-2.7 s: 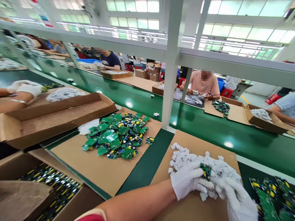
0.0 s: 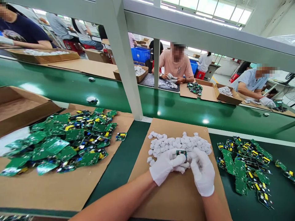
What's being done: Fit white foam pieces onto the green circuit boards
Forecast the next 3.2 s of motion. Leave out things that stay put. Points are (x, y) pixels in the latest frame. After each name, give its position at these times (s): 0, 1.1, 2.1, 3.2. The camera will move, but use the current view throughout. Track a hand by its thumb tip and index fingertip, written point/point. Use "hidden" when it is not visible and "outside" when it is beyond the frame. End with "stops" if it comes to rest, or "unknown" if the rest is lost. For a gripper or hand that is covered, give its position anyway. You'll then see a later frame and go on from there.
white foam piece: (190, 156) hidden hidden (186, 161)
left hand: (187, 158)/(187, 160) (189, 160)/(194, 163) (184, 158)/(190, 156) (187, 159)/(194, 158)
right hand: (192, 162)/(192, 151) (187, 158)/(180, 156) (186, 159)/(182, 150) (187, 157)/(180, 152)

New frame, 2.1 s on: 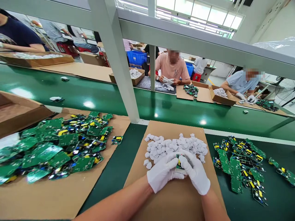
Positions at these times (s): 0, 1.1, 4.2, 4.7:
small green circuit board: (180, 161) (183, 155) hidden hidden
left hand: (180, 159)/(186, 157) (182, 159)/(190, 159) (65, 135)/(63, 130) (96, 142)/(101, 131)

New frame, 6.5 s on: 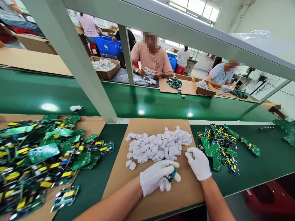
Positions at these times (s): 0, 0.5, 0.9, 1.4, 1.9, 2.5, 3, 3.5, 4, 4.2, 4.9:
small green circuit board: (171, 175) (172, 171) (173, 167) (171, 161) (169, 158) (168, 158) (164, 155) (168, 156) (168, 157) (167, 156) (167, 152)
left hand: (176, 166)/(178, 167) (175, 165)/(178, 163) (175, 168)/(178, 163) (175, 166)/(178, 161) (174, 165)/(177, 156) (173, 161)/(177, 154) (173, 161)/(172, 161) (170, 158)/(175, 156) (173, 160)/(175, 162) (171, 158)/(174, 162) (168, 156)/(174, 150)
right hand: (189, 152)/(188, 151) (185, 176)/(187, 158) (190, 167)/(193, 153) (186, 163)/(183, 162) (178, 164)/(175, 160) (175, 164)/(171, 156) (169, 162)/(166, 157) (168, 158)/(166, 152) (169, 158)/(167, 152) (171, 156)/(167, 150) (168, 154)/(168, 143)

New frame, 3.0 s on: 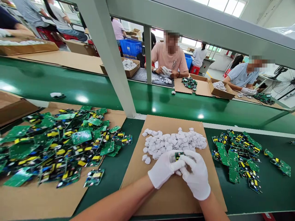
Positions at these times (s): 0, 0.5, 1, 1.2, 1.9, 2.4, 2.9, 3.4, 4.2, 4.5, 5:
small green circuit board: (179, 156) (182, 157) (182, 158) (182, 156) (182, 152) (180, 153) (179, 153) (181, 153) (180, 154) (172, 153) (161, 110)
white foam piece: hidden hidden hidden hidden hidden hidden hidden (180, 159) (179, 159) (172, 157) (164, 138)
left hand: (189, 163)/(187, 164) (186, 160)/(190, 158) (189, 163)/(190, 165) (187, 160)/(189, 165) (184, 157)/(189, 152) (185, 155)/(187, 159) (183, 154)/(188, 161) (185, 155)/(191, 156) (182, 155)/(187, 155) (188, 159)/(189, 161) (176, 112)/(169, 106)
right hand: (183, 163)/(181, 158) (183, 159)/(180, 153) (183, 159)/(180, 153) (185, 158)/(181, 151) (183, 155)/(182, 144) (181, 158)/(178, 149) (181, 156)/(179, 148) (184, 155)/(179, 148) (179, 162)/(177, 149) (191, 163)/(183, 145) unknown

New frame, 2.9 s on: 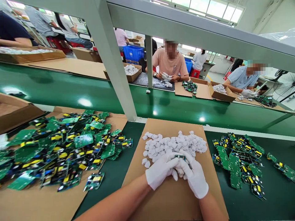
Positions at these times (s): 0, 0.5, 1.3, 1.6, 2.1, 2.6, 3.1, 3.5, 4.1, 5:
small green circuit board: (180, 157) (182, 157) (182, 158) (177, 157) (164, 113) (139, 110) (108, 106) stops
white foam piece: hidden (181, 163) (182, 163) (176, 161) (153, 142) (129, 122) (107, 104) stops
short circuit board strip: hidden hidden hidden hidden hidden hidden hidden (178, 177) (106, 158) hidden
left hand: (183, 158)/(188, 165) (184, 159)/(191, 160) (182, 159)/(187, 159) (187, 163)/(189, 165) (176, 115)/(169, 110) (175, 118)/(171, 111) (191, 173)/(195, 165) (179, 176)/(173, 174) (102, 153)/(104, 157) (137, 162)/(145, 154)
right hand: (181, 160)/(179, 152) (184, 159)/(179, 151) (179, 166)/(177, 153) (191, 167)/(183, 149) unknown

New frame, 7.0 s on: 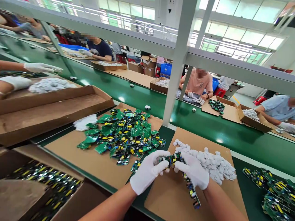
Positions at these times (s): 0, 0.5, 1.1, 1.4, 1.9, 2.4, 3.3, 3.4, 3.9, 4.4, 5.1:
long circuit board strip: (187, 178) (169, 166) (172, 168) (168, 156) (163, 158) (159, 148) (147, 158) (147, 158) (143, 151) hidden hidden
small green circuit board: hidden hidden hidden hidden hidden hidden hidden hidden hidden (160, 162) (194, 164)
small green circuit board: hidden hidden hidden hidden hidden hidden hidden hidden hidden (144, 161) (164, 155)
left hand: (170, 160)/(170, 155) (152, 149)/(157, 149) (153, 151)/(157, 153) (141, 131)/(143, 125) (165, 161)/(168, 161) (162, 156)/(165, 155) (150, 168)/(148, 165) (150, 167)/(148, 165) (147, 155)/(146, 152) (139, 150)/(148, 157) (188, 173)/(188, 159)
right hand: (177, 162)/(174, 165) (159, 153)/(160, 157) (163, 159)/(159, 163) (162, 139)/(159, 144) (172, 135)/(169, 129) (182, 139)/(161, 137) (159, 141)/(161, 149) (160, 141)/(161, 150) (154, 137)/(156, 132) (158, 146)/(154, 162) (194, 162)/(191, 152)

